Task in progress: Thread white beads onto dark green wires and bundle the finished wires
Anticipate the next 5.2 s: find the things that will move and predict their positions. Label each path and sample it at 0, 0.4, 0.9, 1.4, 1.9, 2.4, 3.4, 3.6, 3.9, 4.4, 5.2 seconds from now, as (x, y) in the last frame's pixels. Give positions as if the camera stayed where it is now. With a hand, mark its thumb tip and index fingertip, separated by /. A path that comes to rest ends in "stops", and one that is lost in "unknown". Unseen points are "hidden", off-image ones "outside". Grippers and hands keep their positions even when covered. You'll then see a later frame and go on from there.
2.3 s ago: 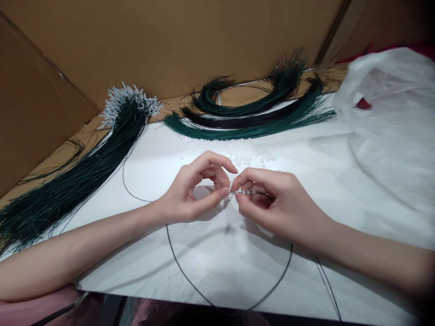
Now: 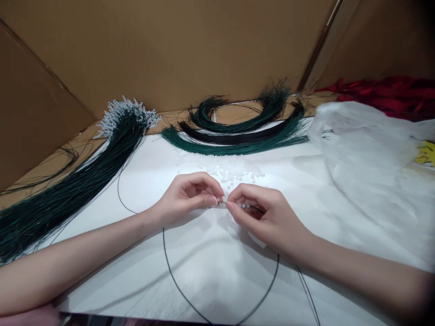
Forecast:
small white bead: (219, 201) (219, 204) (219, 202) (219, 203) (220, 204) (221, 210) (222, 211) (222, 212) (225, 210) hidden hidden
left hand: (221, 201)/(220, 197) (221, 202)/(217, 200) (221, 207)/(219, 198) (222, 208)/(219, 198) (222, 210)/(219, 198) (224, 213)/(222, 201) (224, 214)/(223, 196) (226, 216)/(226, 197) (227, 214)/(225, 193) (227, 210)/(226, 186) (222, 204)/(222, 187)
right hand: (231, 207)/(233, 214) (230, 206)/(232, 213) (229, 206)/(232, 215) (229, 208)/(232, 218) (229, 208)/(232, 217) (229, 212)/(231, 221) (230, 212)/(231, 222) (230, 213)/(231, 222) (231, 208)/(230, 213) (234, 205)/(231, 205) (233, 204)/(228, 205)

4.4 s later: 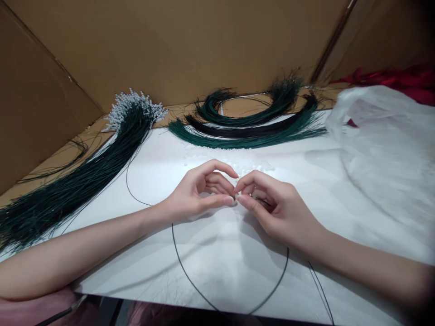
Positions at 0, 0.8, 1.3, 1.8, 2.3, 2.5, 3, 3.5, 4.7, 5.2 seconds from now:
dark green wire loop with white beads: (235, 197) (233, 194) (233, 196) (232, 198) (234, 192) (238, 196) (235, 192) (236, 197) (233, 191) (231, 186)
left hand: (236, 202)/(236, 178) (231, 196)/(231, 179) (233, 199)/(233, 182) (230, 195)/(233, 181) (234, 188)/(227, 206) (239, 194)/(227, 206) (235, 187)/(223, 207) (238, 190)/(226, 211) (226, 184)/(218, 202) (224, 176)/(217, 195)
right hand: (243, 197)/(240, 198) (242, 197)/(237, 197) (239, 197)/(238, 197) (236, 200)/(239, 206) (236, 196)/(237, 203) (237, 200)/(239, 205) (236, 196)/(239, 202) (236, 199)/(247, 200) (240, 190)/(250, 199) (234, 188)/(248, 197)

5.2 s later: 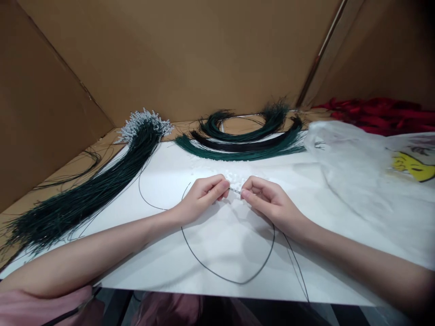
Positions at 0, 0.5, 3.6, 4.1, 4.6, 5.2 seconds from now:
right hand: (238, 192)/(248, 199) (234, 189)/(244, 196) (177, 105)/(182, 105) (217, 122)/(219, 120) (216, 141)/(219, 139) (216, 148)/(213, 148)

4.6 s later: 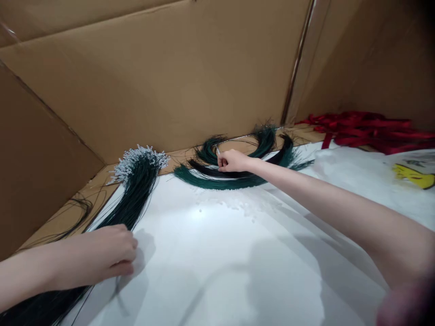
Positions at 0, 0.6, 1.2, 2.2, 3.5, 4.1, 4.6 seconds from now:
thin dark green wire: hidden (211, 177) (213, 176) (215, 177) (214, 176) (226, 175) (230, 175)
right hand: (217, 169)/(219, 166) (219, 176)/(216, 178) (217, 178)/(220, 182) (222, 182)/(225, 183) (218, 177)/(219, 180) (227, 174)/(228, 184) (232, 174)/(233, 184)

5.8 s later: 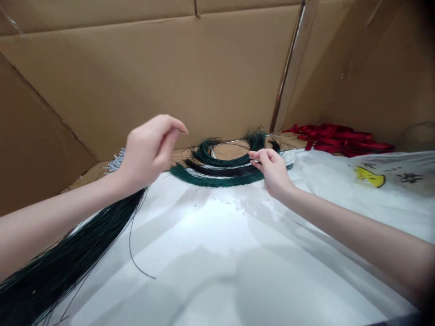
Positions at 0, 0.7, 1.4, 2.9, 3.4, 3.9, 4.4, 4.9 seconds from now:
thin dark green wire: (250, 156) (241, 157) (256, 201) (264, 199) (280, 199) (274, 237) (274, 234) (274, 238)
right hand: (258, 150)/(255, 158) (253, 146)/(254, 149) (243, 168)/(251, 170) (262, 195)/(268, 215) (294, 205)/(301, 218) (253, 208)/(254, 210) (254, 213)/(258, 213) (254, 224)/(255, 220)

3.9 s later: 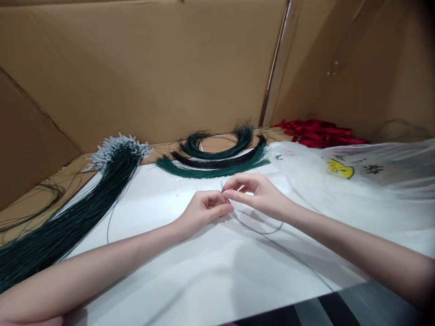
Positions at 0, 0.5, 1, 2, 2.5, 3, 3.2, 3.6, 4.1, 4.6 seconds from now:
thin dark green wire: (241, 222) (242, 219) (244, 223) (249, 222) (253, 221) (253, 221) (254, 222) stops
left hand: (234, 206)/(227, 212) (229, 199)/(223, 197) (227, 199)/(223, 202) (227, 201)/(220, 205) (223, 200)/(223, 202) (224, 200)/(222, 200) (225, 202)/(222, 196) (225, 203)/(222, 197) (226, 203)/(221, 197) (227, 206)/(223, 200)
right hand: (223, 194)/(226, 197) (226, 200)/(231, 200) (225, 210)/(228, 207) (226, 208)/(232, 209) (227, 206)/(234, 206) (227, 207)/(234, 209) (227, 207)/(234, 210) (229, 208)/(235, 212) (229, 208)/(234, 212) (232, 211)/(236, 214)

